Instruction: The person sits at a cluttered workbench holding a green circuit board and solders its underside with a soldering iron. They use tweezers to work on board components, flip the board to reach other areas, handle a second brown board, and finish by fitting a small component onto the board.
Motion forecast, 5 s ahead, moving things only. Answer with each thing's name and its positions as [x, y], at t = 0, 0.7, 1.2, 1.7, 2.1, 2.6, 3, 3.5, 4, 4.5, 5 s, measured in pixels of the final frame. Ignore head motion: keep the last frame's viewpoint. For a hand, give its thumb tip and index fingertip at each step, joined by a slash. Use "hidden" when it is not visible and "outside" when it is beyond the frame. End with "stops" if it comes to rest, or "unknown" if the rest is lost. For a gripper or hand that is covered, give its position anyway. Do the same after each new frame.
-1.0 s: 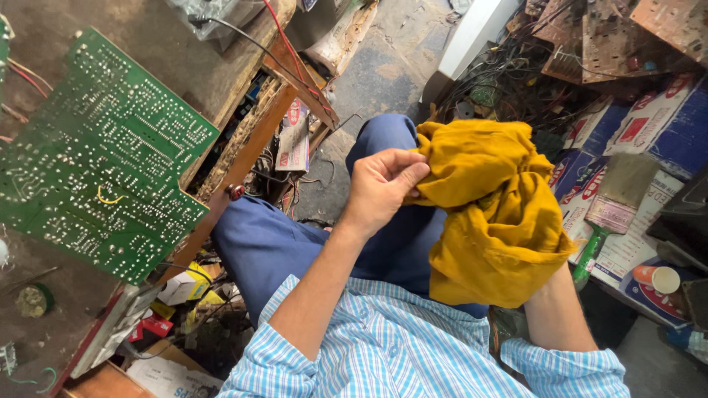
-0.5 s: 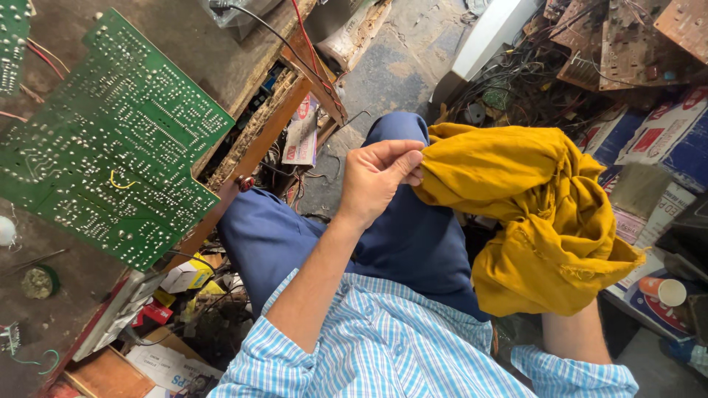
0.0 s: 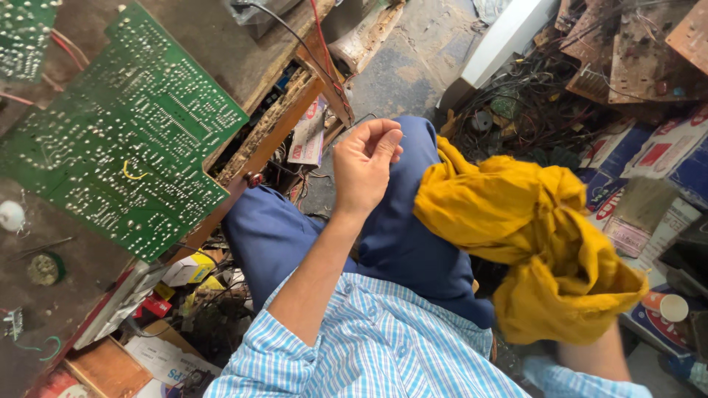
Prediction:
mustard yellow cloth: [537, 243] [542, 136] stops
tiny electronic component: hidden hidden hidden [229, 269] [221, 264] [236, 263] [230, 253] [222, 238] hidden hidden hidden
black multimeter probe: hidden hidden hidden hidden hidden hidden hidden hidden hidden [343, 130] [360, 118]
red multimeter lead: [325, 50] [325, 50] [325, 50] [325, 50] [325, 50] [325, 50] [325, 50] [325, 50] [325, 50] [342, 85] [418, 113]
left hand: [399, 131]/[399, 128] [314, 200]/[318, 193] [238, 251]/[246, 241] [207, 270]/[211, 259] [200, 278]/[202, 263] [215, 265]/[227, 262] [165, 252]/[181, 256] [206, 233]/[222, 236] [192, 251]/[206, 253] [222, 243]/[233, 244] [327, 201]/[338, 198]
right hand: [563, 217]/[551, 197] [363, 217]/[357, 199] [266, 255]/[259, 244] [252, 268]/[243, 258] [237, 262]/[235, 260] [246, 257]/[247, 263] [282, 218]/[281, 226] [232, 241]/[226, 228] [306, 105]/[307, 70] [324, 126]/[329, 126] [429, 141]/[405, 156]

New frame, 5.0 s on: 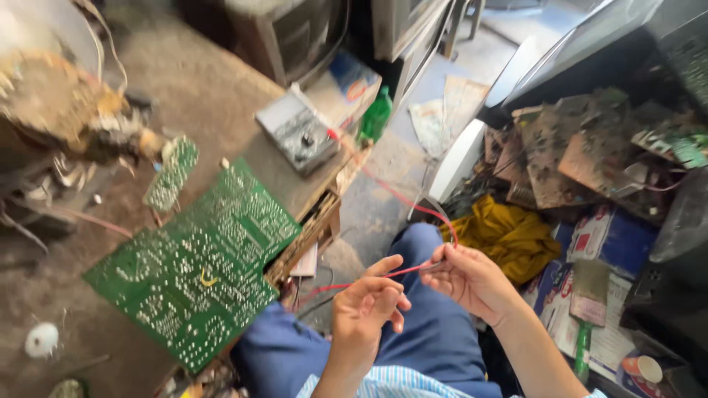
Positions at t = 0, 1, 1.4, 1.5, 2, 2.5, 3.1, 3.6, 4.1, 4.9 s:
tiny electronic component: hidden hidden [332, 245] [335, 244] [352, 259] [351, 259] [338, 256] [341, 264] [347, 269] [354, 273]
black multimeter probe: [385, 233] [484, 188] [404, 278] [395, 284] [402, 249] [390, 255] [372, 283] [366, 285] [369, 297] [374, 305]
red multimeter lead: [442, 227] [431, 304] [380, 260] [375, 243] [372, 257] [371, 248] [370, 248] [370, 250] [377, 225] [374, 241]
left hand: [396, 295]/[403, 293] [395, 292]/[399, 293] [330, 249]/[329, 238] [331, 249]/[329, 240] [348, 261]/[345, 249] [346, 262]/[344, 253] [337, 260]/[330, 246] [345, 267]/[337, 254] [350, 272]/[331, 260] [359, 276]/[338, 273]
right hand: [453, 245]/[437, 258] [485, 224]/[463, 237] [414, 307]/[402, 308] [406, 309]/[395, 312] [401, 271]/[393, 273] [394, 274]/[387, 278] [381, 304]/[374, 305] [377, 304]/[369, 302] [391, 259]/[384, 238] [375, 269]/[376, 259]

